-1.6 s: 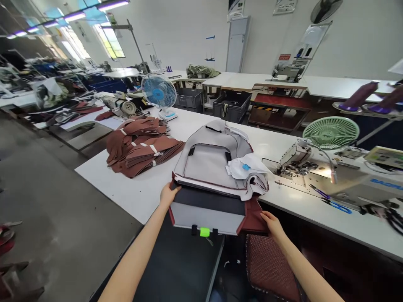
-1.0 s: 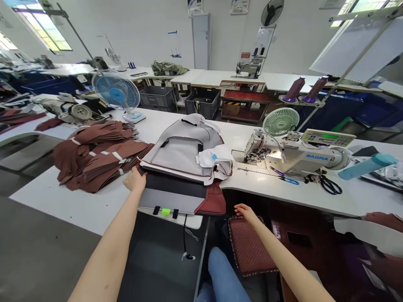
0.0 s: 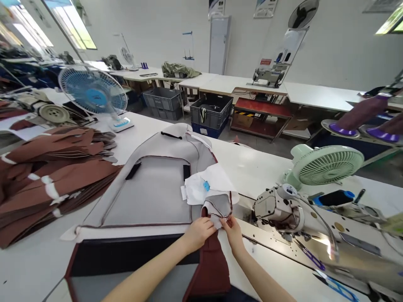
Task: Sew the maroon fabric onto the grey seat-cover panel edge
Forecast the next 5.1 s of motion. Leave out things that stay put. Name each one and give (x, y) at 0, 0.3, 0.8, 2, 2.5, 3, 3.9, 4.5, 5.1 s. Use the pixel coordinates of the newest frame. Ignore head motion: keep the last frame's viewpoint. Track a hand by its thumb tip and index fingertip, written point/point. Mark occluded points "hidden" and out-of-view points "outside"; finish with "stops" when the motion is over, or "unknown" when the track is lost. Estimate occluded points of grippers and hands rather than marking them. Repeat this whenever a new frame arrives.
grey and maroon seat-cover panel: (161, 214) (161, 218) (165, 235) (176, 215) (168, 230) (177, 227) (186, 215) (193, 222) (198, 220)
left hand: (210, 232)/(215, 232) (212, 229)/(218, 227) (224, 234)/(230, 228) (221, 225)/(225, 229) (222, 230)/(224, 232) (239, 222)/(240, 228) (242, 214)/(242, 208) (247, 220)/(243, 218) (249, 218)/(248, 218)
right hand: (220, 218)/(222, 222) (225, 217)/(230, 221) (226, 234)/(231, 233) unknown

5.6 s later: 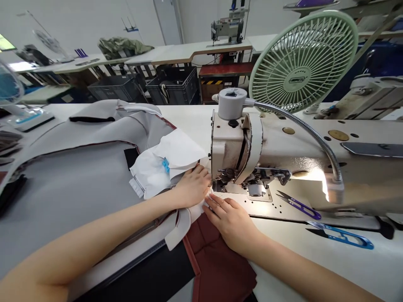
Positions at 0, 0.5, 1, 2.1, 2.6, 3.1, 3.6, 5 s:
grey and maroon seat-cover panel: (117, 206) (130, 205) (130, 202) (128, 201) (126, 229) (126, 233) (141, 230) (140, 226)
left hand: (209, 185)/(208, 184) (216, 176)/(214, 179) (216, 176)/(219, 173) (216, 179)/(217, 177) (218, 204)/(221, 192) (204, 188)/(211, 184) (214, 187)/(223, 186) (221, 194)/(220, 195)
right hand: (217, 219)/(205, 207) (231, 207)/(216, 196) (229, 209)/(216, 198) (231, 212)/(218, 203) (230, 211)/(219, 202) (224, 215)/(218, 210) (232, 214)/(217, 210) (232, 213)/(220, 205)

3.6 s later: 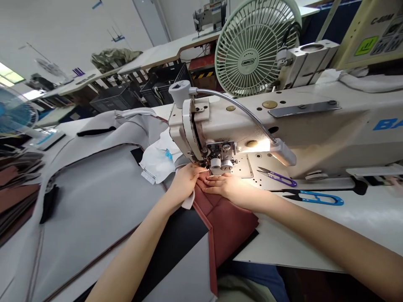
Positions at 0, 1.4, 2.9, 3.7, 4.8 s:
grey and maroon seat-cover panel: (135, 210) (136, 207) (137, 197) (141, 181) (139, 185)
left hand: (197, 171)/(207, 170) (204, 177)/(206, 178) (202, 173)/(204, 177) (195, 174)/(198, 175) (205, 178)/(207, 181)
right hand: (214, 192)/(202, 191) (215, 191)/(206, 186) (215, 186)/(205, 180) (210, 193)/(203, 184) (209, 192)/(205, 186)

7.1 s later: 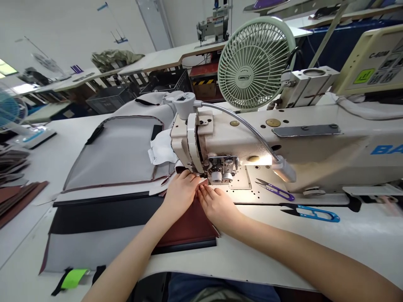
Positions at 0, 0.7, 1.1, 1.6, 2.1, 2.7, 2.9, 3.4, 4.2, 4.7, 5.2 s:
grey and maroon seat-cover panel: (132, 185) (131, 184) (126, 185) (147, 159) (143, 160) (144, 160) (144, 159) (145, 157) (149, 151) stops
left hand: (193, 185)/(198, 185) (201, 184)/(204, 185) (183, 191)/(187, 177) (187, 184)/(194, 177) (200, 188)/(201, 189) (199, 187)/(202, 192) (200, 185)/(203, 190) (199, 182)/(204, 186) (182, 185)/(187, 171) (200, 189)/(201, 190) (201, 185)/(204, 187)
right hand: (203, 201)/(198, 192) (205, 195)/(204, 189) (204, 202)/(200, 190) (201, 209)/(196, 194) (204, 210)/(199, 197) (205, 207)/(200, 194) (203, 204)/(199, 193) (203, 203)/(199, 191) (200, 211)/(196, 200) (198, 211)/(195, 199) (197, 211)/(196, 194)

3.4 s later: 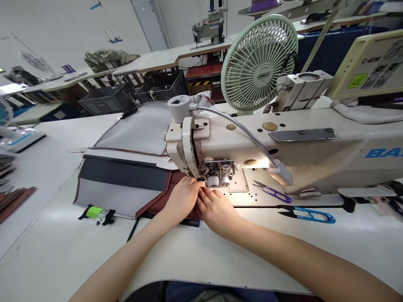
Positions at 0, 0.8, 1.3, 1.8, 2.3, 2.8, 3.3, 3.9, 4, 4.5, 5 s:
grey and maroon seat-cover panel: (140, 161) (144, 154) (144, 155) (144, 153) (143, 153) (143, 151) stops
left hand: (196, 186)/(202, 189) (179, 189)/(184, 175) (197, 192)/(199, 193) (198, 188)/(201, 190) (196, 188)/(202, 187) (197, 189)/(203, 189) (196, 187)/(201, 189) (198, 187)/(200, 189) (198, 187)/(201, 190) (196, 189)/(201, 189) (197, 185)/(199, 186)
right hand: (201, 207)/(196, 194) (198, 215)/(193, 203) (196, 216)/(192, 203) (195, 215)/(194, 197) (195, 215)/(195, 194) (198, 210)/(195, 195) (205, 205)/(196, 195) (204, 203)/(199, 196) (203, 204)/(199, 197) (204, 199)/(202, 196) (204, 199)/(201, 193)

